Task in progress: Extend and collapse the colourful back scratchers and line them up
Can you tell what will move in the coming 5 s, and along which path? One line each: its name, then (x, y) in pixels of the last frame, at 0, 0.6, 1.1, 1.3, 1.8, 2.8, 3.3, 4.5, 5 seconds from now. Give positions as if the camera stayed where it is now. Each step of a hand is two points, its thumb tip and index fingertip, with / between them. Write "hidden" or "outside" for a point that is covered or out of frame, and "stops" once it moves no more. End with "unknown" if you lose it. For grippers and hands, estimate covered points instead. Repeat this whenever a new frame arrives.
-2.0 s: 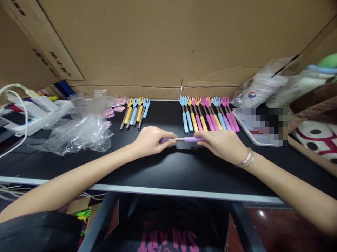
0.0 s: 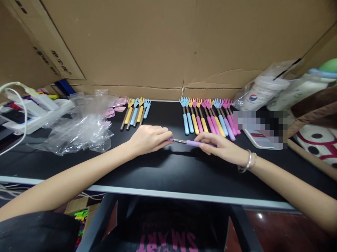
left hand: (174, 141)/(167, 138) (177, 143)/(168, 139) (175, 142)/(173, 137) (175, 143)/(173, 137) (169, 146)/(171, 139) (166, 149)/(166, 138) (162, 145)/(161, 138) (162, 151)/(161, 139) (162, 150)/(161, 139)
right hand: (198, 145)/(195, 145) (199, 145)/(196, 148) (197, 145)/(195, 146) (198, 146)/(197, 142) (204, 146)/(203, 143) (209, 150)/(209, 145) (212, 150)/(212, 147) (209, 149)/(215, 147) (207, 150)/(213, 146)

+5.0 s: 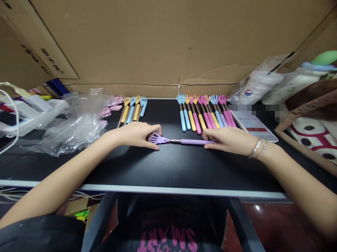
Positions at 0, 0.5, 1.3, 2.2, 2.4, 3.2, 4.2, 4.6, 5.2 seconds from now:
purple telescopic back scratcher: (182, 141) (182, 142) (182, 141) (182, 142) (182, 142) (182, 142) (181, 142) (182, 134) (183, 134)
left hand: (159, 148)/(158, 137) (159, 148)/(158, 136) (159, 148)/(158, 136) (159, 148)/(158, 137) (159, 148)/(158, 136) (159, 147)/(158, 136) (164, 143)/(162, 140) (164, 134)/(163, 132) (170, 134)/(168, 133)
right hand: (204, 146)/(209, 142) (204, 149)/(209, 143) (204, 149)/(210, 142) (204, 149)/(210, 143) (204, 148)/(210, 142) (204, 147)/(209, 142) (202, 144)/(206, 142) (204, 137)/(206, 134) (197, 137)/(196, 133)

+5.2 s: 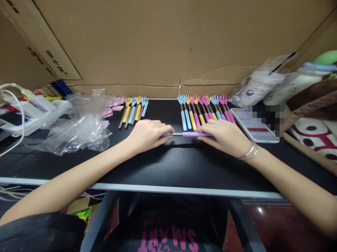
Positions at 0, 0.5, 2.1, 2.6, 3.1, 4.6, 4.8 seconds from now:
purple telescopic back scratcher: (184, 134) (184, 135) (189, 122) (182, 127) (184, 117) (186, 127) (188, 130)
left hand: (171, 134)/(169, 133) (168, 136)/(167, 135) (133, 117)/(127, 122) (120, 121)/(117, 126) (102, 116)/(104, 117) (140, 125)/(132, 125) (157, 129)/(147, 130)
right hand: (198, 137)/(197, 133) (201, 139)/(198, 135) (262, 127)/(257, 128) unknown

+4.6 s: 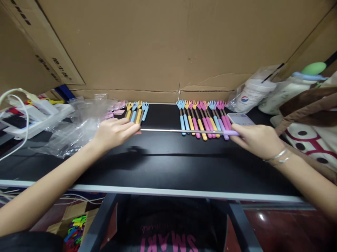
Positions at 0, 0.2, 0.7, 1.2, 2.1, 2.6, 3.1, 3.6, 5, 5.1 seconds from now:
purple telescopic back scratcher: (184, 132) (187, 134) (188, 132) (189, 135) (189, 140) (192, 131) (188, 125) (187, 126) (188, 141) (186, 143)
left hand: (141, 129)/(133, 129) (157, 133)/(148, 133) (155, 132)/(152, 130) (163, 132)/(157, 134) (176, 140)/(168, 140) (151, 130)/(144, 130) (120, 123)/(114, 123) (105, 123)/(102, 122) (171, 141)/(161, 140) (177, 144)/(167, 143)
right hand: (230, 134)/(236, 135) (214, 136)/(217, 134) (219, 134)/(225, 135) (210, 137)/(215, 136) (195, 141)/(201, 139) (227, 133)/(233, 132) (249, 128)/(257, 129) (264, 131)/(268, 132) (199, 141)/(201, 142) (192, 142)/(195, 144)

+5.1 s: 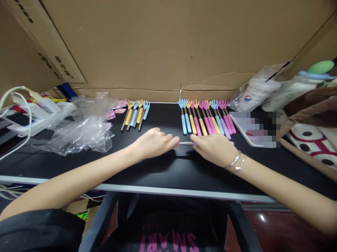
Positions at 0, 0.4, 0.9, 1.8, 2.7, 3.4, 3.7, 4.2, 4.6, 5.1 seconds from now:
purple telescopic back scratcher: (187, 143) (189, 140) (191, 129) (193, 124) (191, 126) (187, 140) (187, 141) (190, 140) (195, 125) (195, 123)
left hand: (178, 144)/(168, 142) (178, 142)/(167, 141) (143, 128)/(134, 127) (107, 120)/(103, 119) (129, 123)/(123, 122) (168, 140)/(157, 139) (179, 143)/(168, 142) (176, 142)/(165, 140) (141, 122)/(132, 122) (106, 119)/(98, 120)
right hand: (194, 142)/(196, 143) (196, 140)/(198, 140) (233, 132)/(242, 133) (271, 131)/(279, 133) (243, 132)/(250, 133) (199, 142)/(202, 139) (188, 142)/(195, 142) (200, 140)/(205, 140) (240, 128)/(251, 131) (277, 130)/(285, 130)

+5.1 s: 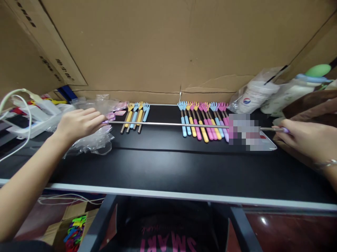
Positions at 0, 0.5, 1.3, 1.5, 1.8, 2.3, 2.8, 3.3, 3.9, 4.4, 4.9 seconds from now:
purple telescopic back scratcher: (195, 125) (193, 126) (193, 132) (190, 136) (191, 142) (194, 138) (194, 131) (190, 126) (193, 126) stops
left hand: (106, 121)/(98, 122) (111, 122)/(106, 125) (152, 132)/(143, 131) (164, 135)/(153, 134) (183, 142)/(172, 141) (172, 139)/(161, 137) (136, 130)/(129, 128) (108, 122)/(102, 123) (108, 123)/(105, 124) (108, 122)/(106, 125) (128, 124)/(121, 125)
right hand: (276, 133)/(284, 132) (268, 133)/(279, 135) (227, 131)/(233, 131) (211, 136)/(214, 135) (195, 141)/(197, 141) (211, 138)/(216, 138) (241, 132)/(251, 134) (266, 133)/(271, 133) (268, 131)/(277, 131) (266, 130)/(274, 130) (252, 130)/(260, 131)

